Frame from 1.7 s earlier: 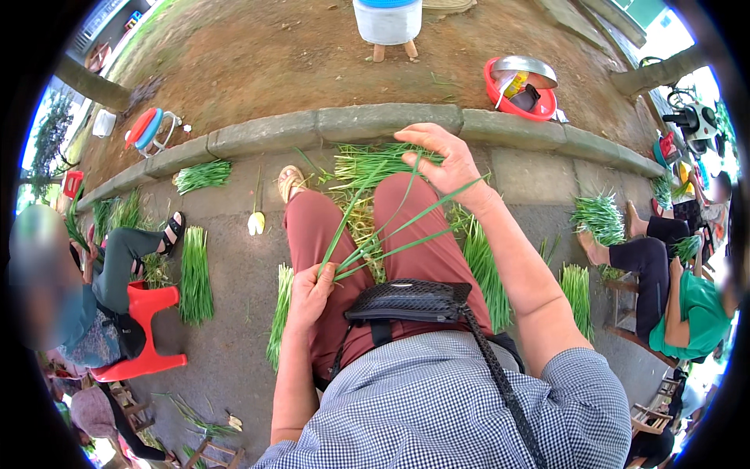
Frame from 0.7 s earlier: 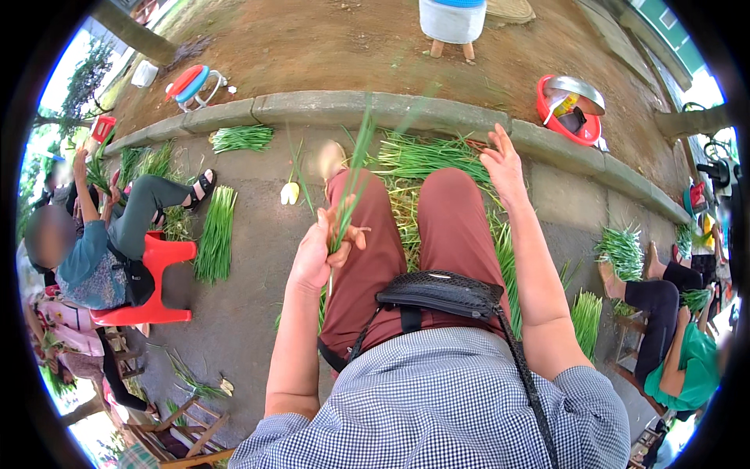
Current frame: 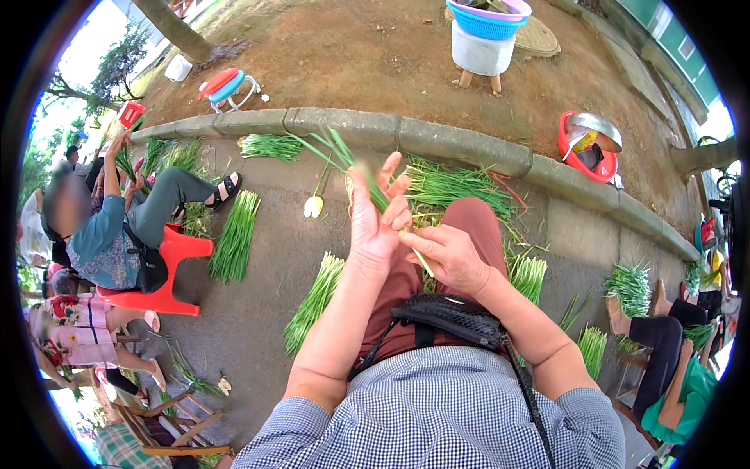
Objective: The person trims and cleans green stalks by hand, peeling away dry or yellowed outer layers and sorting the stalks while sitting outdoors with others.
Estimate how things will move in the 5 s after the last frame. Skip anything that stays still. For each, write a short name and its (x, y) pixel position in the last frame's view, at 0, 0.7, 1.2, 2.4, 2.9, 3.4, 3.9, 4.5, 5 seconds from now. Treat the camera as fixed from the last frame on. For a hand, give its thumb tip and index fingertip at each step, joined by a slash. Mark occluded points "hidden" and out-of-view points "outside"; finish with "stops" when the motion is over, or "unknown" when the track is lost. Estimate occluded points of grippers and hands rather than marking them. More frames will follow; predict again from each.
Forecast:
green stalk with long leaves: (375, 193) (575, 207) (549, 302) hidden hidden hidden hidden hidden hidden
left hand: (350, 169)/(398, 157) (309, 162)/(339, 151) (415, 193)/(410, 182) (417, 169)/(413, 156) (407, 146)/(401, 137) (408, 146)/(403, 135) (423, 157)/(416, 145) (440, 174)/(434, 164) (458, 215)/(458, 211)
right hand: (414, 257)/(404, 231) (605, 219)/(600, 213) (551, 271)/(556, 279) (483, 222)/(486, 217) (434, 211)/(429, 199) (446, 213)/(444, 208) (441, 215)/(438, 208) (439, 208)/(442, 204) (458, 211)/(464, 212)

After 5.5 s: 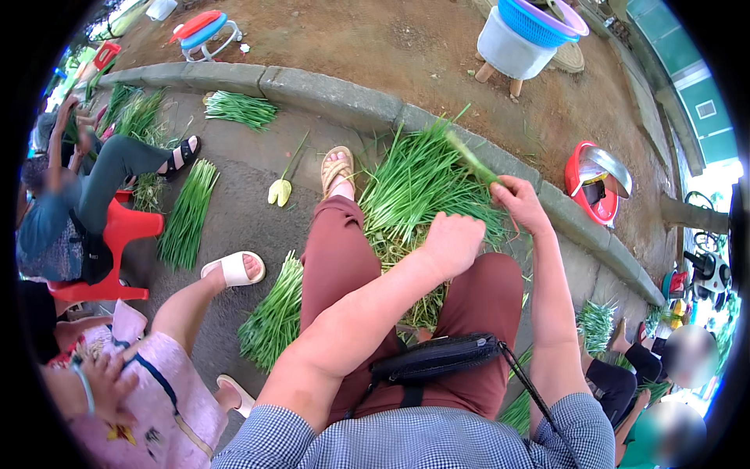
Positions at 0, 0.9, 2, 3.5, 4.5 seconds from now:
small bunch of green stalks: (490, 178) (449, 254) (460, 248) (468, 252) (440, 239)
left hand: (480, 242)/(471, 236) (445, 248)/(439, 227) (440, 228)/(437, 220) (427, 228)/(414, 193) (430, 218)/(431, 212)
right hand: (494, 187)/(491, 189) (446, 255)/(438, 249) (456, 246)/(452, 243) (472, 233)/(468, 229) (435, 233)/(429, 224)

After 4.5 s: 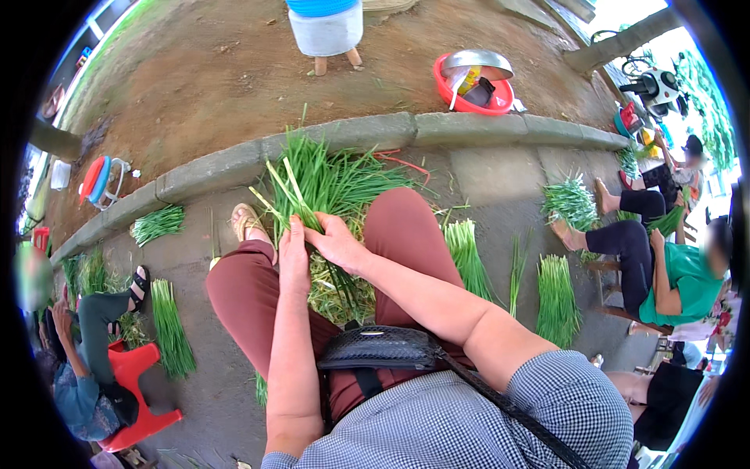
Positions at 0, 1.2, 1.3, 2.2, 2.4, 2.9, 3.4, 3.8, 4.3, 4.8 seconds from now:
small bunch of green stalks: (314, 227) (299, 233) (294, 233) (295, 232) (298, 227) (294, 225) (294, 226) (273, 237) (282, 238) (295, 238)
left hand: (290, 218)/(301, 211) (297, 224)/(300, 221) (290, 225)/(297, 221) (299, 226)/(297, 220) (312, 229)/(303, 224) (307, 222)/(302, 219) (305, 220)/(302, 217) (278, 222)/(280, 220) (276, 223)/(284, 222) (304, 223)/(306, 223)
right hand: (301, 227)/(296, 222) (317, 210)/(322, 191) (330, 192)/(335, 176) (303, 197)/(306, 194) (305, 200)/(311, 194) (311, 200)/(308, 192) (319, 188)/(321, 187) (347, 159)/(347, 160) (318, 220)/(325, 209) (308, 212)/(308, 210)

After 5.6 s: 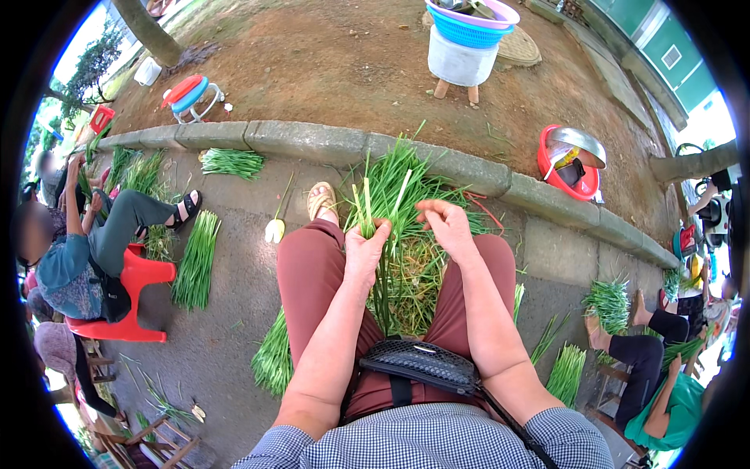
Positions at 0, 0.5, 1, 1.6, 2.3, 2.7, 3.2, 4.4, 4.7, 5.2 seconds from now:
small bunch of green stalks: (376, 234) (389, 239) (386, 238) (389, 241) (383, 240) (386, 241) (388, 242) (394, 248) (372, 240) (390, 237)
left hand: (389, 224)/(389, 223) (408, 233)/(408, 233) (402, 231)/(409, 236) (406, 236)/(409, 241) (405, 236)/(399, 236) (405, 236)/(405, 239) (402, 230)/(410, 235) (403, 227)/(415, 233) (382, 221)/(393, 228) (408, 234)/(401, 228)
right hand: (422, 219)/(417, 205) (412, 212)/(410, 214) (425, 206)/(422, 207) (414, 217)/(419, 220) (429, 197)/(425, 207) (418, 211)/(415, 214) (417, 213)/(418, 213) (412, 212)/(396, 213) (466, 184)/(448, 186) (450, 189)/(434, 189)

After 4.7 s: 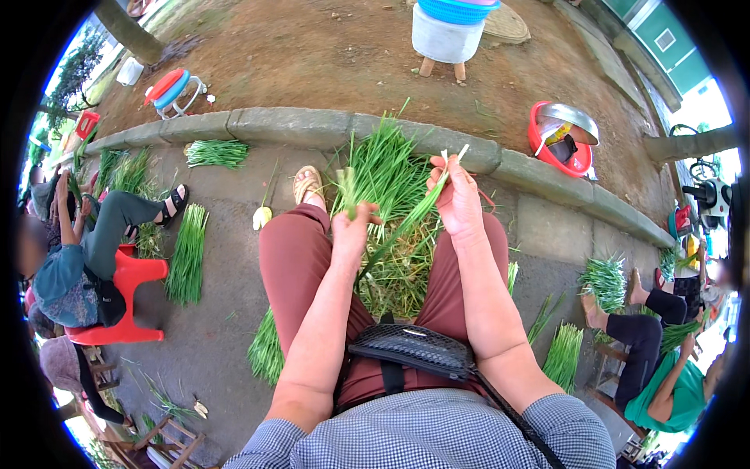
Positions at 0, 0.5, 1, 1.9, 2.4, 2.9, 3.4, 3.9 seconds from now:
small bunch of green stalks: (357, 220) (376, 217) (363, 220) (349, 216) (369, 217) (353, 223) (369, 218) (382, 217)
left hand: (367, 201)/(379, 208) (395, 214)/(387, 208) (384, 211)/(384, 211) (367, 213)/(364, 218) (389, 200)/(382, 184) (361, 186)/(369, 195) (388, 211)/(368, 185) (375, 198)/(377, 191)
right hand: (453, 159)/(434, 162) (437, 165)/(419, 166) (447, 161)/(428, 157) (489, 156)/(471, 149) (422, 172)/(417, 163) (434, 164)/(418, 170) (380, 205)/(380, 197) (401, 188)/(392, 187)

